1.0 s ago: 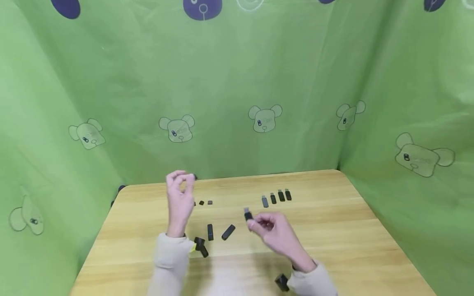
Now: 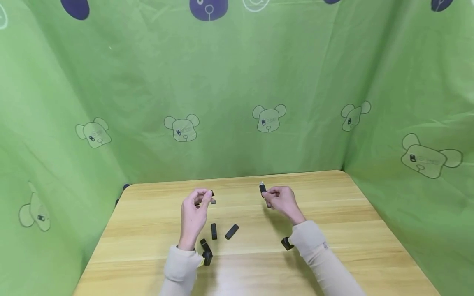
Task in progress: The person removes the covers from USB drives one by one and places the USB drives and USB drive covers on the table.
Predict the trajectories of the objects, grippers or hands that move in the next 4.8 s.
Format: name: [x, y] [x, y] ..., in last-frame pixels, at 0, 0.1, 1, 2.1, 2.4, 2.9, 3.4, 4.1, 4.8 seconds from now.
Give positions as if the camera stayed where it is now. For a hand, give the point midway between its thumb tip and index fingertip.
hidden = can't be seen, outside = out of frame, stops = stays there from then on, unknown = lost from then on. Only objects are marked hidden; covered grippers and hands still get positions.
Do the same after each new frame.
black USB drive: [263, 190] [263, 190] [262, 201] stops
black USB drive cover: [212, 193] [212, 194] [209, 197] [215, 198] [219, 200] [222, 198] [223, 199] [222, 202] [218, 202]
left hand: [224, 192] [223, 192] [222, 196] [226, 197] [231, 198] [234, 195] [235, 195] [234, 199] [230, 200]
right hand: [275, 194] [275, 196] [273, 208] [271, 203] [271, 201] [271, 190] [270, 193] [270, 197] [272, 197]

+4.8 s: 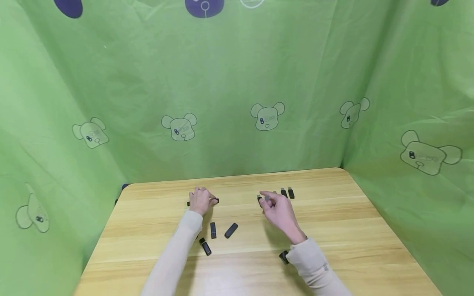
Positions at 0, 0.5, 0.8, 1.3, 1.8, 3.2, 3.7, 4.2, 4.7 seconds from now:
black USB drive: [230, 232] [230, 232] [230, 232] [230, 232] [230, 232] [231, 231] [234, 225] [232, 212] [232, 206]
black USB drive cover: [235, 225] [235, 225] [235, 225] [235, 225] [235, 225] [239, 231] [242, 226] [241, 214] [241, 209]
left hand: [229, 199] [226, 193] [219, 193] [217, 204] [221, 212] [218, 217] [219, 216] [223, 204] [232, 201]
right hand: [271, 195] [267, 197] [259, 202] [249, 212] [248, 221] [249, 230] [252, 226] [250, 215] [251, 209]

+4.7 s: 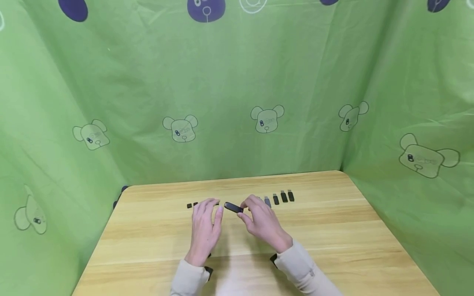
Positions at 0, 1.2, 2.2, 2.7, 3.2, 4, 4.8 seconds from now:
black USB drive: [232, 207] [233, 214] [238, 210] [237, 214] [237, 212] [237, 221] [240, 227]
black USB drive cover: [241, 210] hidden [244, 203] [233, 207] [234, 205] [235, 214] [235, 219]
left hand: [233, 203] [243, 210] [247, 216] [255, 221] [253, 219] [245, 213] [249, 217]
right hand: [251, 211] [247, 219] [252, 206] [247, 211] [247, 210] [245, 220] [250, 227]

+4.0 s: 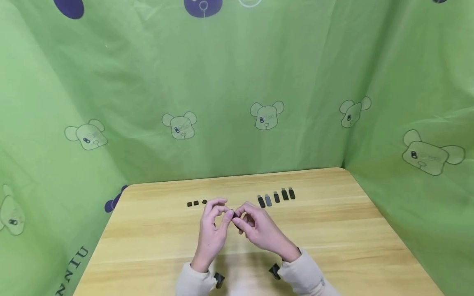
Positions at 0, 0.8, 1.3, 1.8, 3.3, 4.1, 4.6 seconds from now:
black USB drive: [237, 220] [240, 227] [241, 226] [255, 222] [254, 199] [254, 203] [255, 204]
black USB drive cover: [234, 214] [235, 219] [236, 217] hidden [202, 205] [209, 205] [215, 205]
right hand: [245, 220] [250, 227] [251, 225] [266, 224] [268, 205] stops

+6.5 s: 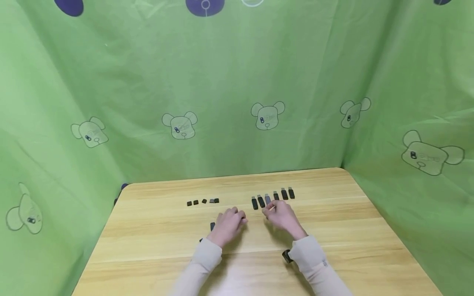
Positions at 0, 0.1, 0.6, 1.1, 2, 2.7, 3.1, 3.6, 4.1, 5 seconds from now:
black USB drive cover: [244, 220] [240, 215] [228, 199] [225, 199] stops
left hand: [257, 220] [254, 215] [242, 201] [240, 200] [237, 191] [220, 199] [208, 214] [204, 223] [196, 223] [174, 226]
right hand: [275, 210] [276, 211] [272, 229] [269, 249] [274, 250] [271, 244] [263, 242] [236, 237] [226, 244] [221, 252]

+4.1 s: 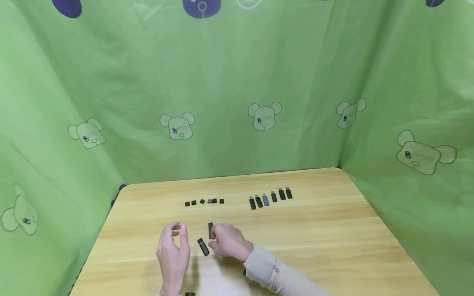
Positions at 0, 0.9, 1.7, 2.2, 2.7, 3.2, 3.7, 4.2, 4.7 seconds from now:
black USB drive with silver band: [204, 248] [204, 249] [205, 249] [209, 231] [222, 216] [232, 221] [230, 229] [228, 235] [227, 234]
black USB drive cover: [200, 241] [200, 242] [200, 245] [203, 227] [215, 211] [225, 215] [223, 221] [224, 229] [222, 228]
left hand: [194, 223] [171, 226] [173, 230] [184, 222] [208, 212] [234, 214] [238, 221] [238, 227] [236, 226]
right hand: [224, 243] [219, 252] [222, 249] [223, 232] [234, 219] [244, 223] [241, 231] [239, 242] [238, 241]

